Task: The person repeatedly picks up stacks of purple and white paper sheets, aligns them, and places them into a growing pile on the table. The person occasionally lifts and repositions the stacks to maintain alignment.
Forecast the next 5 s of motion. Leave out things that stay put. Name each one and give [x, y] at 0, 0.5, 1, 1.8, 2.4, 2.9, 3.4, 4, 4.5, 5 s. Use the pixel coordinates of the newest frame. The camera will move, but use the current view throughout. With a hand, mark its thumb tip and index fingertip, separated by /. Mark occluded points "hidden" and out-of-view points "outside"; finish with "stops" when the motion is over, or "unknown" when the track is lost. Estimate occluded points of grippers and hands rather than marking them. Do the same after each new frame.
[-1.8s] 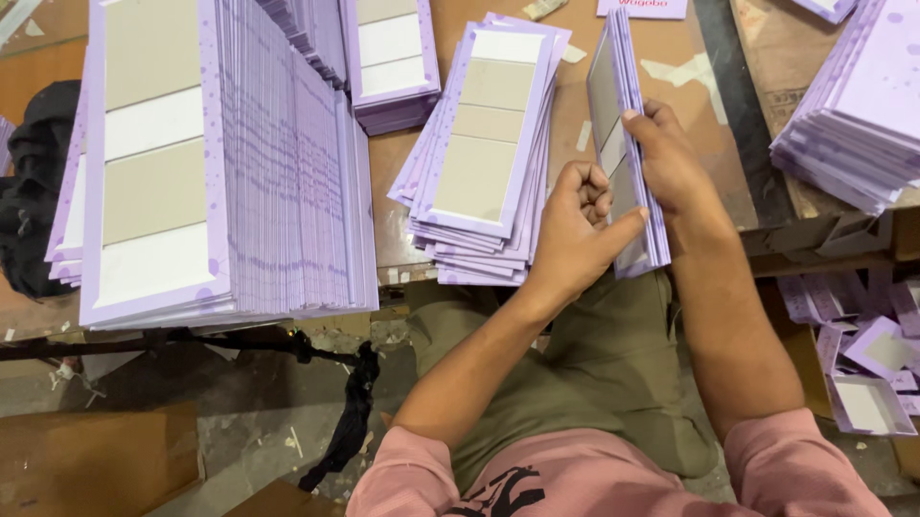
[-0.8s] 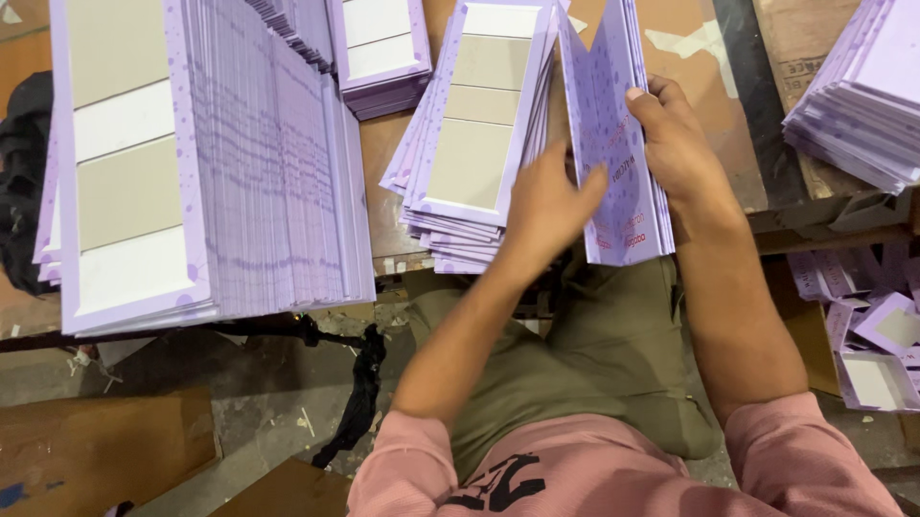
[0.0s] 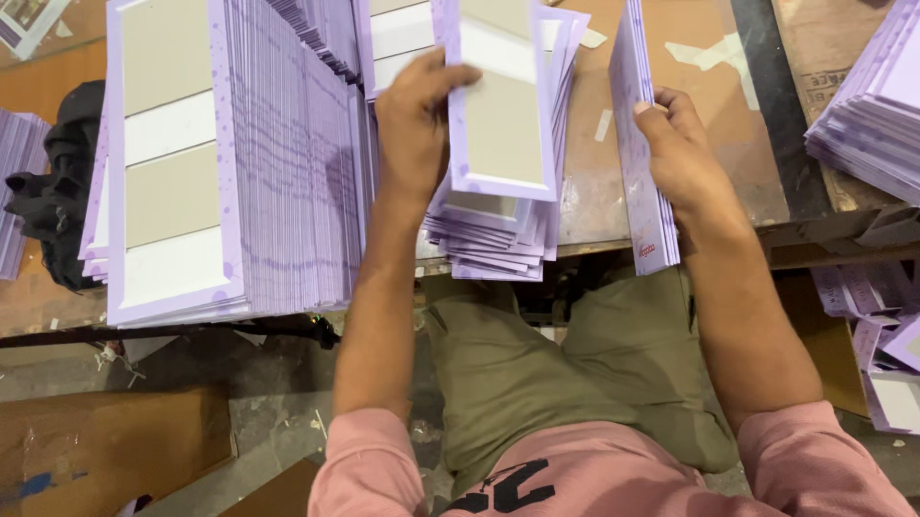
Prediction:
purple cover with grey and white panels: [499, 89] [513, 107] [513, 107] [513, 107] [513, 107] [513, 107] [513, 107] hidden hidden hidden
purple cover with grey and white panels: hidden hidden hidden hidden [593, 147] [578, 174] [555, 133] [518, 69] stops
left hand: [481, 83]/[477, 59] [422, 112]/[440, 81] [658, 204]/[636, 114] [646, 202]/[602, 150] [596, 211]/[576, 175] [497, 238]/[484, 217] unknown
right hand: [641, 106]/[638, 95] [646, 107]/[642, 98] [651, 101]/[645, 96] [651, 103]/[640, 100] [658, 101]/[646, 99] [675, 99]/[661, 96] [659, 97]/[644, 83] [647, 96]/[636, 80] [648, 100]/[638, 84] [648, 100]/[641, 87]

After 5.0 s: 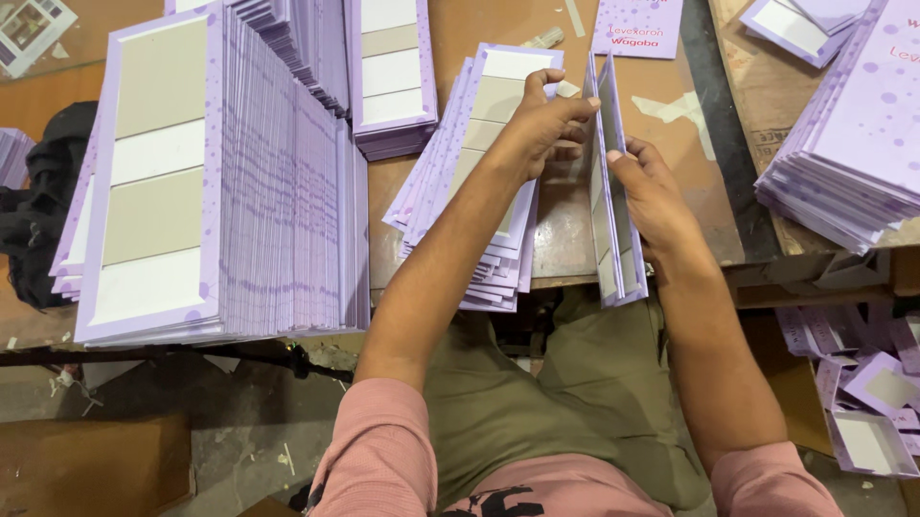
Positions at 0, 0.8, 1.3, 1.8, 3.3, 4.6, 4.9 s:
thin bunch of purple covers: [617, 180] [624, 178] [627, 178] [633, 182] [623, 182] [579, 245] [548, 235]
purple cover with grey and white panels: hidden [597, 179] [590, 190] [571, 170] [480, 146] hidden hidden
purple cover with grey and white panels: hidden hidden hidden hidden [522, 203] [401, 156] [401, 156]
left hand: [596, 103]/[558, 75] [588, 103]/[546, 79] [571, 106]/[541, 83] [558, 55]/[557, 57] [556, 266]/[526, 197] [424, 213]/[420, 191] [422, 126]/[382, 84]
right hand: [615, 153]/[610, 140] [606, 163]/[612, 139] [621, 159]/[619, 138] [630, 157]/[627, 140] [610, 175]/[632, 139] [734, 270]/[745, 234] [641, 306]/[650, 266]

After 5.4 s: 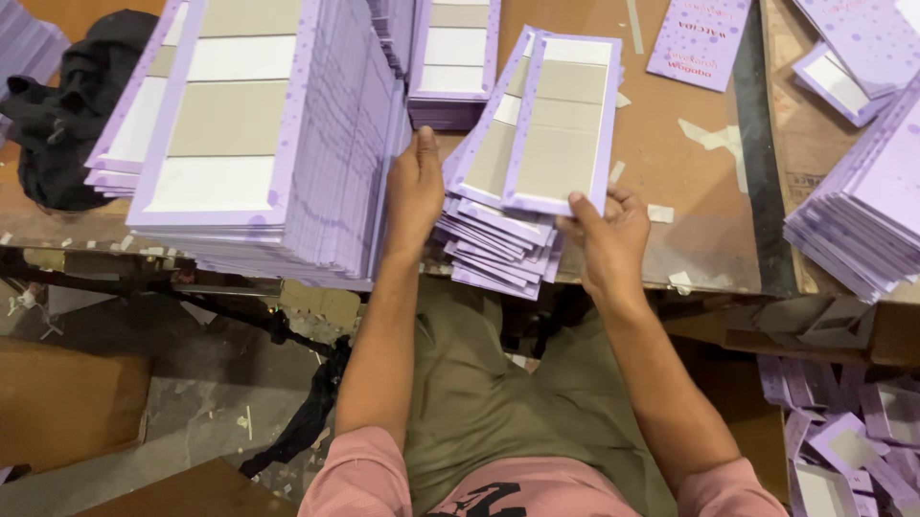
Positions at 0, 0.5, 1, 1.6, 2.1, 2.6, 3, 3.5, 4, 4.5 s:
stack of purple covers with grey and white panels: [503, 215] [526, 165] [541, 161] [564, 172] [628, 113] [629, 82] [617, 100] [634, 124] [648, 147] [597, 134]
left hand: [425, 127]/[439, 152] [494, 132]/[477, 159] [487, 113]/[500, 144] [510, 119]/[492, 161] [557, 157]/[512, 113] [577, 169]/[518, 45] [574, 202]/[524, 108] [577, 225]/[525, 107] [568, 235]/[529, 150] [559, 234]/[519, 154]
right hand: [575, 189]/[593, 177] [566, 164]/[576, 171] [563, 165]/[568, 183] [560, 170]/[563, 186] [584, 175]/[599, 133] [587, 163]/[632, 89] [572, 192]/[618, 135] [583, 215]/[596, 177] [582, 232]/[591, 208] [566, 225]/[573, 200]

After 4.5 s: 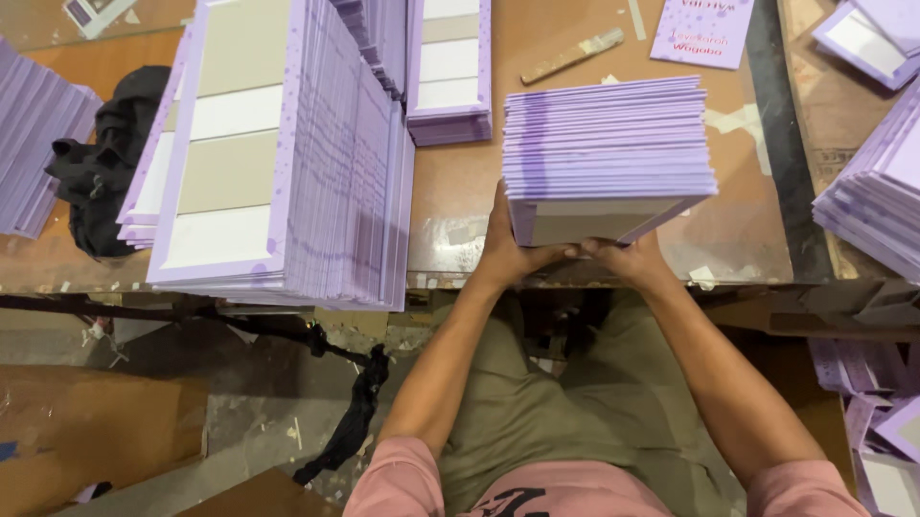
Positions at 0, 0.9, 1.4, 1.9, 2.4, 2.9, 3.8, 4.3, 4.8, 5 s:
stack of purple covers with grey and white panels: [604, 161] [670, 151] [613, 161] [677, 143] [603, 167] [608, 130] [641, 139] [658, 149] [681, 184] [686, 244]
left hand: [577, 251]/[530, 172] [574, 231]/[531, 184] [555, 212]/[557, 153] [591, 218]/[570, 156] [562, 239]/[539, 165] [570, 238]/[536, 174] [586, 243]/[558, 177] [586, 258]/[561, 185] [584, 285]/[558, 202] [590, 294]/[556, 193]
right hand: [583, 239]/[589, 212] [583, 253]/[587, 240] [601, 268]/[601, 256] [664, 198]/[637, 168] [579, 228]/[587, 210] [592, 218]/[594, 203] [628, 215]/[648, 182] [630, 241]/[637, 213] [637, 275]/[641, 242] [614, 278]/[618, 244]

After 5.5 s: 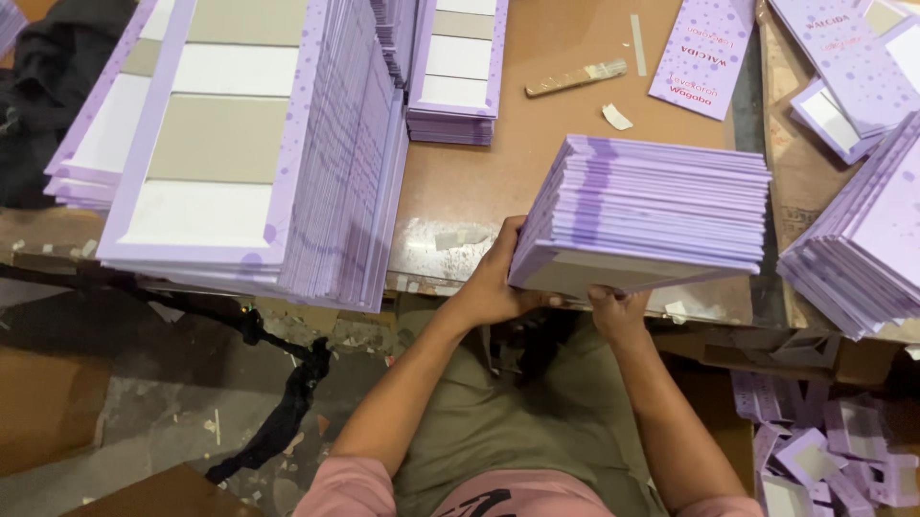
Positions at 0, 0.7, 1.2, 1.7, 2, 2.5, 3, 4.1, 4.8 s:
stack of purple covers with grey and white panels: [644, 218] [697, 217] [644, 170] [735, 175] [603, 183] [631, 138] [542, 14] [438, 13] [437, 17]
left hand: [562, 301]/[541, 217] [560, 265]/[538, 204] [662, 227]/[687, 203] [630, 248]/[601, 77] [583, 252]/[579, 184] [584, 208]/[573, 127] [418, 152]/[434, 157] [442, 144]/[448, 153] [449, 143]/[455, 157]
right hand: [593, 289]/[598, 270] [622, 281]/[634, 248] [643, 242]/[706, 211] [655, 246]/[699, 199] [574, 248]/[598, 210] [580, 219]/[602, 187] [551, 50]/[536, 43] outside/[444, 27] outside/[449, 7]

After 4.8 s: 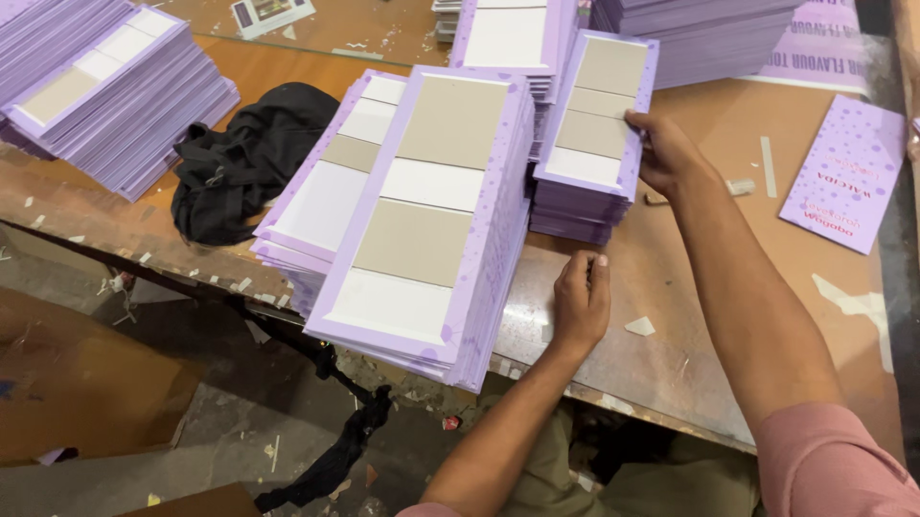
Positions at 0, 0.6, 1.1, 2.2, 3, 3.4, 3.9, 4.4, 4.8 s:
stack of purple covers with grey and white panels: [597, 122] [587, 120] [613, 137] stops
left hand: [603, 256]/[602, 266] [609, 256]/[610, 266] [607, 263]/[609, 278] outside outside [903, 444]/outside [817, 398]/[848, 351] [845, 407]/[845, 293] [834, 415]/[852, 313]
right hand: [628, 110]/[612, 117] [622, 101]/[610, 123] [663, 360]/[659, 326] outside outside outside [815, 405]/[843, 372] [843, 429]/outside [841, 449]/outside

